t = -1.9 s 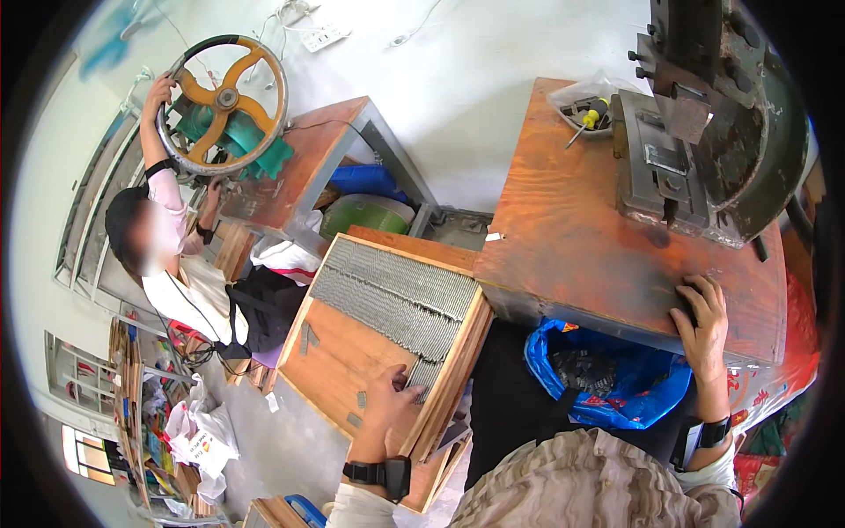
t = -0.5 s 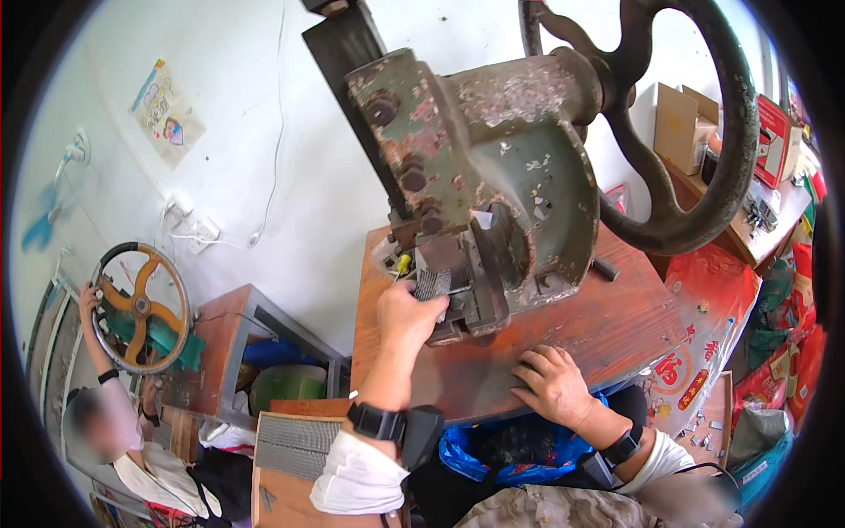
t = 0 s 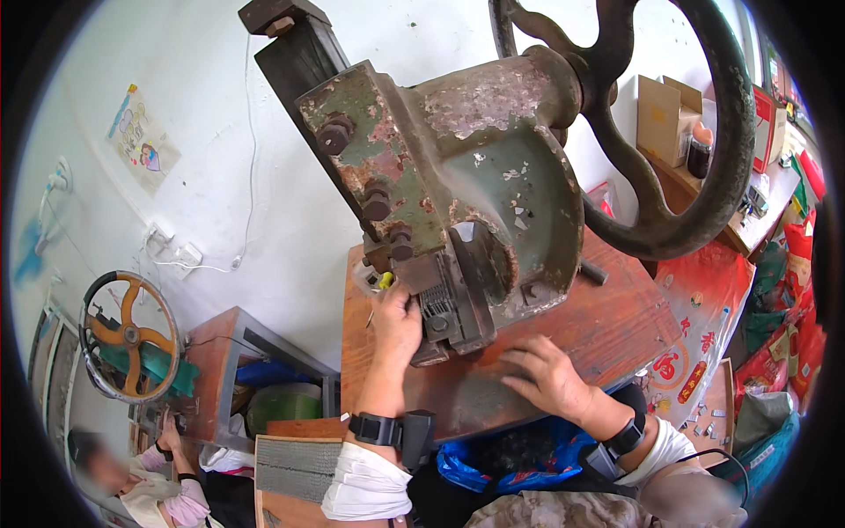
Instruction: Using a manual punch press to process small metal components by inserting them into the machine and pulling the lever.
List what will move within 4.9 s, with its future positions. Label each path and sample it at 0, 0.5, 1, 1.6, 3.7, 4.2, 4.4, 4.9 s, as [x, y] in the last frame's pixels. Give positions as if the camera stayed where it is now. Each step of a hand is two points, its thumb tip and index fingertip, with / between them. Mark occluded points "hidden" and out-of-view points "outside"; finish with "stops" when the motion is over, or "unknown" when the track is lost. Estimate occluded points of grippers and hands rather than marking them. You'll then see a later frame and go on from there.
stack of small metal plates: [434, 302] [442, 295] [443, 295] [449, 299] [428, 303] [422, 304] [425, 321] [431, 359]
dark press handwheel with red grip: [634, 92] [634, 92] [634, 92] [634, 92] [679, 121] [621, 100] [616, 72] [532, 34]
left hand: [411, 300]/[411, 281] [422, 298]/[421, 274] [425, 296]/[424, 273] [424, 305]/[426, 277] [411, 304]/[420, 291] [405, 309]/[411, 295] [421, 315]/[410, 284] [405, 282]/[387, 264]
right hand: [506, 383]/[504, 356] [435, 315]/[453, 255] [446, 311]/[456, 255] [482, 294]/[488, 243] outside [654, 213]/[686, 190] [671, 69]/[667, 66] outside

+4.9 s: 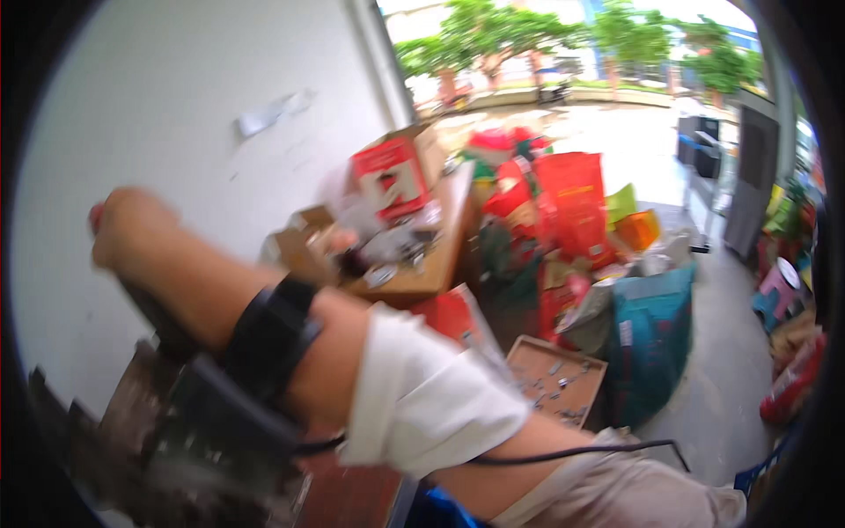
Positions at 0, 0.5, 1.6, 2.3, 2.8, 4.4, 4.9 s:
dark press handwheel with red grip: [148, 301] hidden [249, 309] [249, 309] [249, 309] hidden hidden
left hand: outside/[202, 524] outside outside outside outside unknown

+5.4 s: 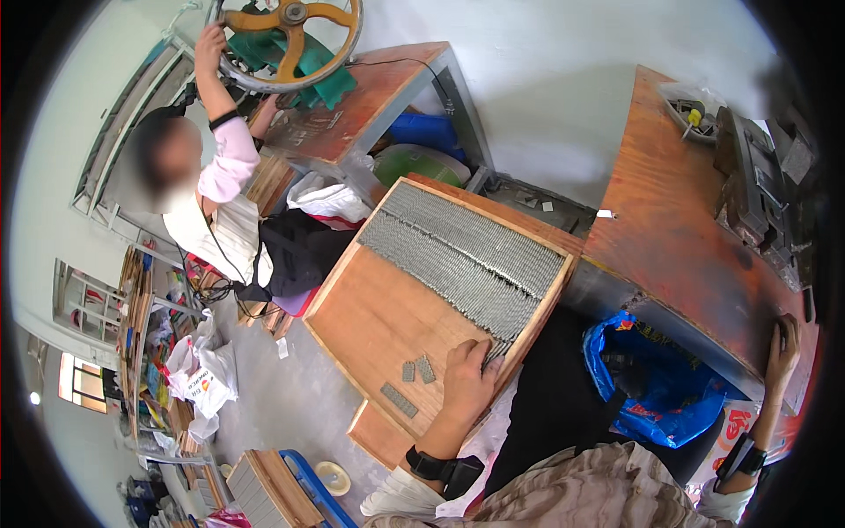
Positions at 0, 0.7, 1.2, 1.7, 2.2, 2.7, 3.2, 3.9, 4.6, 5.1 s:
stack of small metal plates: [491, 356] [480, 363] [479, 360] [473, 359] [478, 370] [474, 384] [474, 384] [474, 384] [468, 371] [445, 353]
short row of metal plates: [399, 400] [380, 394] [469, 352] hidden hidden hidden hidden hidden hidden hidden
left hand: [498, 358]/[486, 343] [401, 394]/[385, 387] [467, 351]/[461, 341] [476, 370]/[469, 351] [479, 380]/[473, 362] [382, 241]/[362, 230] [358, 253]/[350, 245] [352, 275]/[343, 266] [465, 385]/[454, 360] [457, 368]/[444, 344]

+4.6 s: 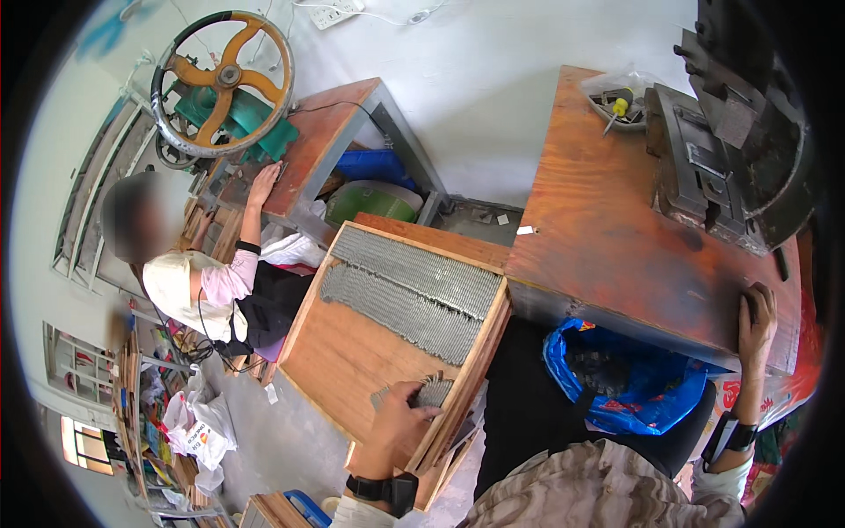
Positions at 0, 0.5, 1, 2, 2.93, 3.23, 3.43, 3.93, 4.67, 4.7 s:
stack of small metal plates: [433, 393] [408, 379] [662, 291] [661, 285] [677, 162] [687, 167] [683, 162] [678, 162] [683, 158] [685, 158]
left hand: [432, 407]/[419, 385] [422, 392]/[408, 371] [646, 310]/[655, 269] [646, 306]/[655, 259] [663, 140]/[664, 126] [655, 146]/[660, 123] [657, 145]/[661, 120] [652, 142]/[663, 127] [657, 149]/[667, 124] [660, 150]/[672, 125]
right hand: [750, 302]/[751, 292] [743, 305]/[747, 297] [694, 326]/[711, 274] [675, 311]/[695, 254] [691, 308]/[701, 278] [715, 204]/[730, 185] [703, 176]/[719, 153] [684, 179]/[709, 135] [681, 169]/[708, 129] [685, 169]/[712, 130]

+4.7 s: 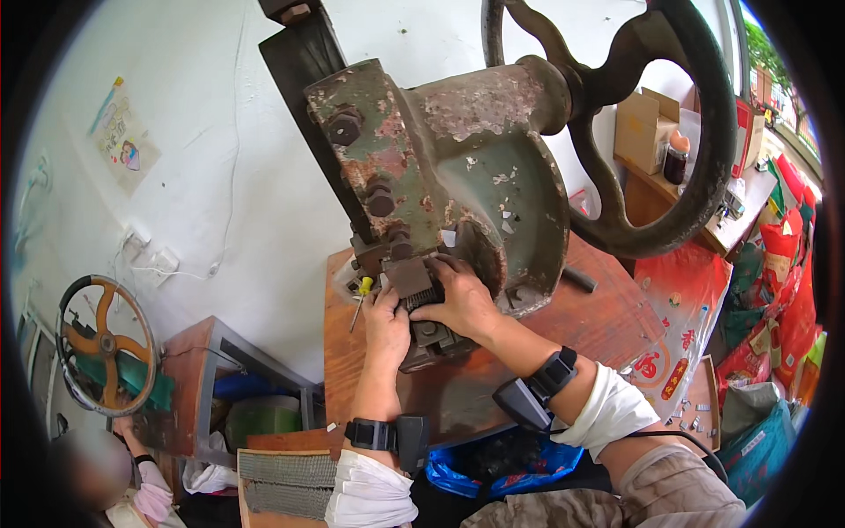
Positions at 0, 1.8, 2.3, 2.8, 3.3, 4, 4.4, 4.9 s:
stack of small metal plates: [420, 300] [413, 300] [406, 304] [413, 405] [447, 404] [456, 400] [454, 397] [428, 419]
left hand: [401, 305]/[402, 278] [428, 304]/[409, 283] [417, 300]/[397, 288] [419, 420]/[397, 399] [459, 413]/[414, 377] [468, 418]/[422, 377] [467, 416]/[424, 376] [401, 406]/[430, 398]

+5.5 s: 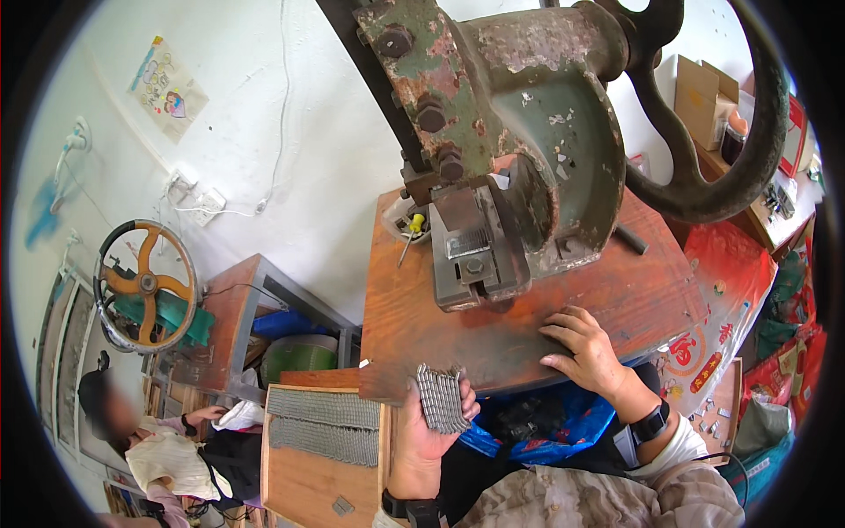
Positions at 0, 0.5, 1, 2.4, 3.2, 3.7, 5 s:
stack of small metal plates: [441, 399] [501, 422] hidden hidden hidden hidden hidden
stack of small metal plates: hidden hidden [279, 432] [286, 432] [284, 429] [282, 454] [468, 244]
left hand: [401, 374]/[459, 372] [499, 413]/[510, 417] [280, 437]/[270, 436] [280, 434]/[274, 431] [286, 438]/[278, 428] [290, 461]/[281, 457] [469, 230]/[467, 217]
right hand: [544, 363]/[548, 329] [545, 359]/[544, 330] [571, 343]/[567, 327] [583, 331]/[580, 321] [584, 331]/[581, 322] [578, 333]/[577, 323] [540, 353]/[541, 338]

